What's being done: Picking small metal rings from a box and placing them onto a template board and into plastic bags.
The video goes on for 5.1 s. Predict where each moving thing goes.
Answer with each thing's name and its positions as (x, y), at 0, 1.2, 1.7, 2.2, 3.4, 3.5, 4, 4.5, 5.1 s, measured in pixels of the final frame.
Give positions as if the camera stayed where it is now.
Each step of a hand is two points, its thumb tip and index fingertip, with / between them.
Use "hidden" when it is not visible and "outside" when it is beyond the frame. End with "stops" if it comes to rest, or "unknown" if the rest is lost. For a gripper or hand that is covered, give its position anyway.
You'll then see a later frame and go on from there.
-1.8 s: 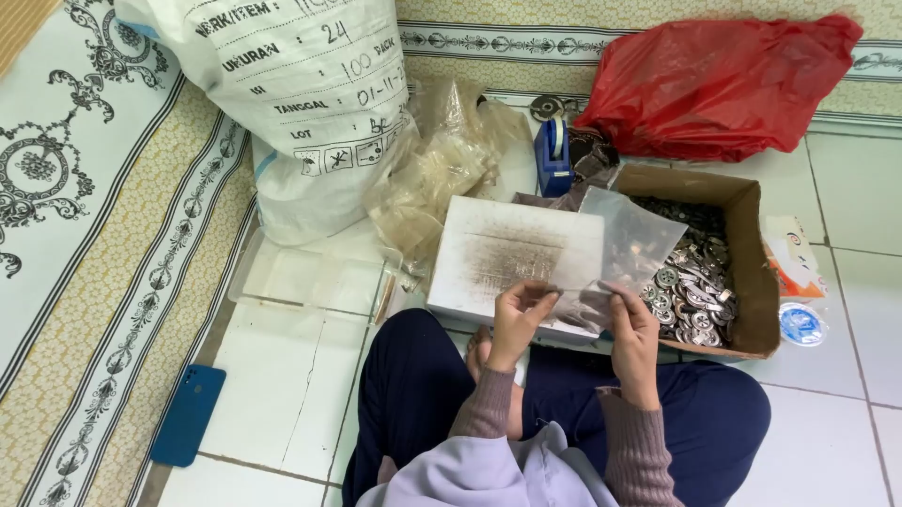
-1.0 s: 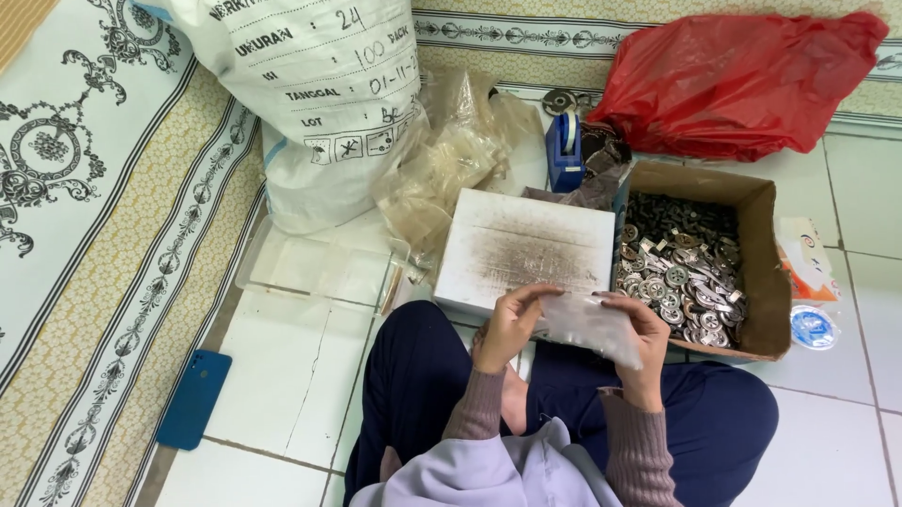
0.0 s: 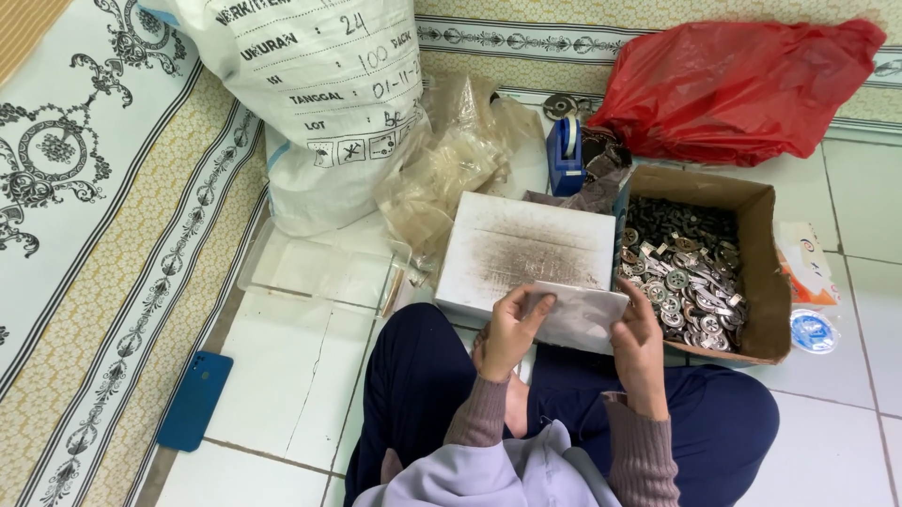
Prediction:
small clear plastic bag of metal rings: (578, 315) (581, 326) (579, 328) (574, 283) (567, 290) (567, 289) (578, 291) (577, 303) (562, 303)
left hand: (557, 301)/(553, 296) (560, 309)/(560, 299) (535, 304)/(550, 310) (551, 266)/(555, 244) (551, 292)/(547, 289) (550, 285)/(546, 280) (559, 289)/(565, 285) (550, 290)/(559, 282) (564, 311)/(563, 254)
right hand: (612, 325)/(621, 279) (613, 313)/(619, 311) (618, 321)/(614, 326) (620, 291)/(602, 285) (584, 301)/(580, 290) (581, 294)/(577, 285) (612, 294)/(609, 295) (616, 292)/(608, 299) (580, 297)/(576, 287)

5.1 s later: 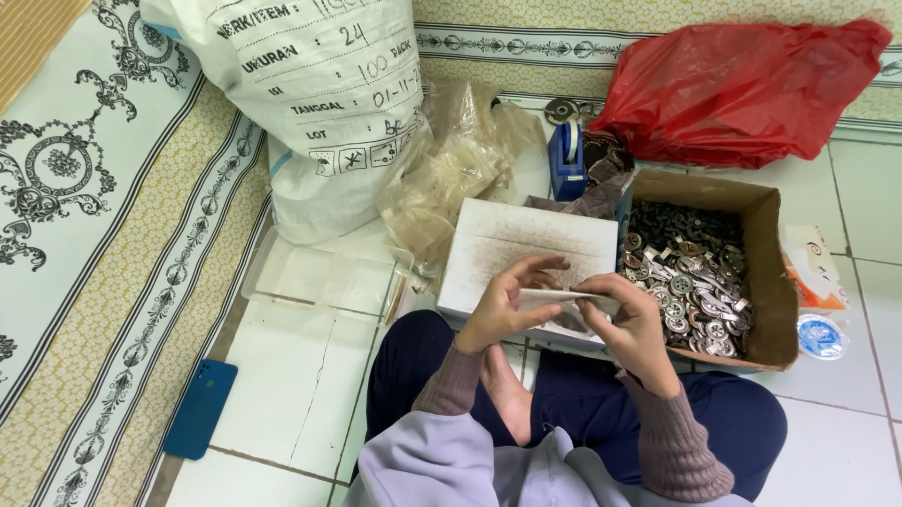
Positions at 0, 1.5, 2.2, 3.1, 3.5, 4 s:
small clear plastic bag of metal rings: (562, 307) (572, 303) (573, 302) (568, 285) (544, 259) (534, 261)
left hand: (564, 314)/(562, 257) (569, 279)/(578, 273) (562, 293)/(570, 286) (571, 285)/(567, 281) (543, 251)/(539, 250) (531, 253)/(526, 258)
right hand: (580, 300)/(576, 291) (590, 290)/(589, 277) (597, 290)/(591, 281) (576, 283)/(586, 251) (590, 198)/(596, 196) (580, 175)/(586, 177)

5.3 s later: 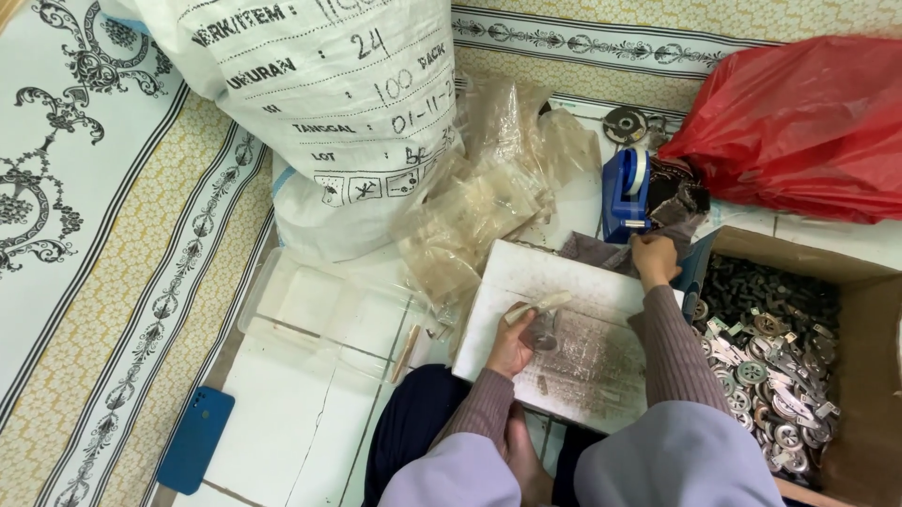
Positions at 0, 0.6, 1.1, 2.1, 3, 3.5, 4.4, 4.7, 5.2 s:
small clear plastic bag of metal rings: (544, 321) (542, 319) (543, 324) (588, 403) (611, 455) (619, 458) (618, 485) (623, 472) (620, 463)
left hand: (539, 308)/(533, 309) (537, 307)/(531, 309) (537, 310)/(531, 311) (591, 401)/(595, 380) (594, 457)/(623, 432) (604, 478)/(623, 445) (608, 488)/(629, 458) (622, 489)/(612, 464) (642, 503)/(624, 467)
right hand: (633, 237)/(636, 240) (633, 246)/(635, 253) (641, 263)/(639, 256) (604, 410)/(598, 409) (609, 449)/(606, 453) (610, 449)/(610, 456) (637, 465)/(638, 464) (644, 453)/(637, 459) (640, 442)/(633, 449)

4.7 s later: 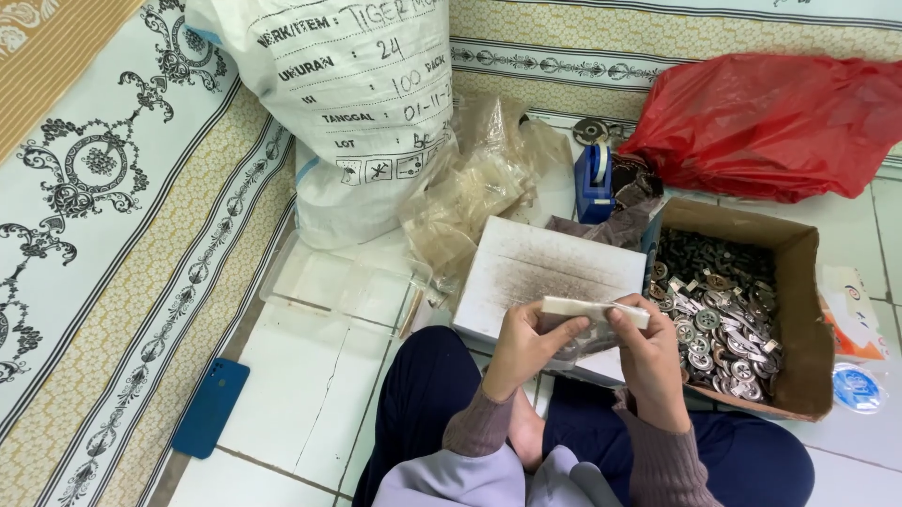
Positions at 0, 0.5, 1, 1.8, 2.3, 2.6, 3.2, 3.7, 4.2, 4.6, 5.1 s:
small clear plastic bag of metal rings: (592, 323) (590, 319) (581, 320) (504, 337) (416, 301) (410, 305) (421, 311) (420, 312) (422, 312) (420, 311) (413, 305)
left hand: (590, 325)/(583, 316) (606, 338)/(593, 324) (588, 324)/(584, 304) (483, 347)/(481, 328) (376, 323)/(371, 321) (380, 321)/(375, 318) (405, 326)/(385, 317) (394, 320)/(389, 314) (404, 329)/(394, 318) (405, 329)/(396, 322) (395, 314)/(385, 301)
right hand: (607, 308)/(603, 317) (604, 302)/(599, 310) (598, 307)/(589, 306) (509, 328)/(501, 320) (410, 288)/(404, 282) (399, 290)/(395, 284) (411, 298)/(401, 297) (412, 298)/(403, 296) (409, 297)/(403, 294) (407, 298)/(397, 291) (398, 298)/(391, 289)

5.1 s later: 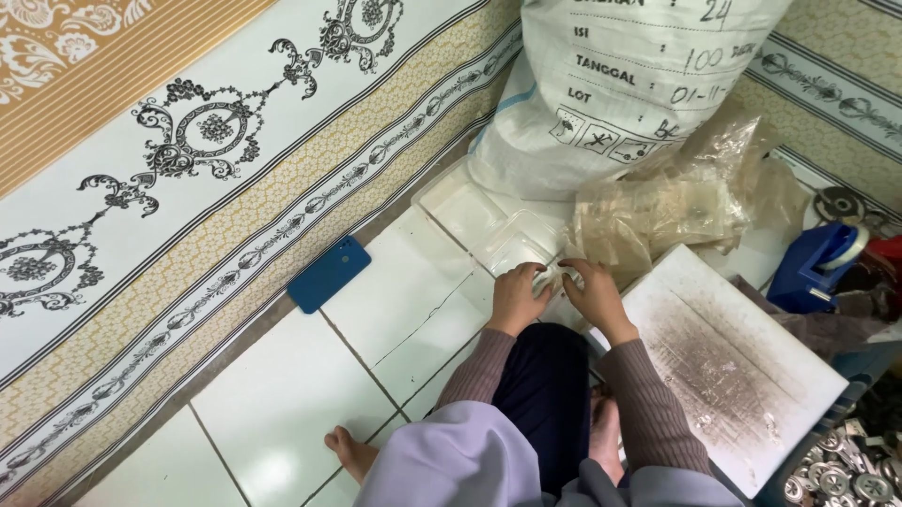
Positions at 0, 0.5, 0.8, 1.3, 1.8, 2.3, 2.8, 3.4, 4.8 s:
small silver metal ring: hidden hidden hidden hidden hidden hidden hidden outside (732, 395)
left hand: (551, 287)/(544, 269) (672, 318)/(639, 263) (798, 411)/(789, 344) outside outside/(795, 470) outside/(796, 471) (799, 500)/(791, 496) outside (733, 397)/(726, 382)
right hand: (564, 275)/(559, 262) (696, 321)/(729, 290) (830, 416)/(883, 393) outside outside outside outside outside (743, 408)/(761, 399)

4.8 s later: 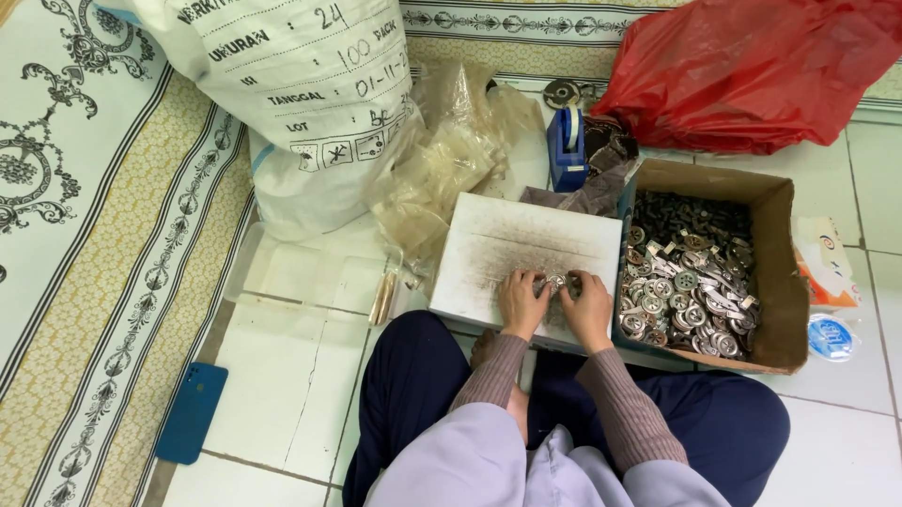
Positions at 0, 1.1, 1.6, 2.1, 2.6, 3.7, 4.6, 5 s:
small silver metal ring: hidden hidden hidden (663, 295) (661, 290) (552, 285) stops
left hand: (549, 286)/(540, 278) (633, 326)/(638, 298) (638, 320)/(642, 303) (665, 296)/(661, 294) (672, 291)/(672, 287) (552, 294)/(551, 280) (655, 317)/(664, 298) (632, 328)/(635, 315)
right hand: (562, 289)/(570, 274) (649, 312)/(659, 287) (656, 310)/(660, 297) (680, 298)/(677, 289) (677, 295)/(680, 284) (561, 303)/(554, 286) (647, 314)/(658, 303) (652, 323)/(651, 303)

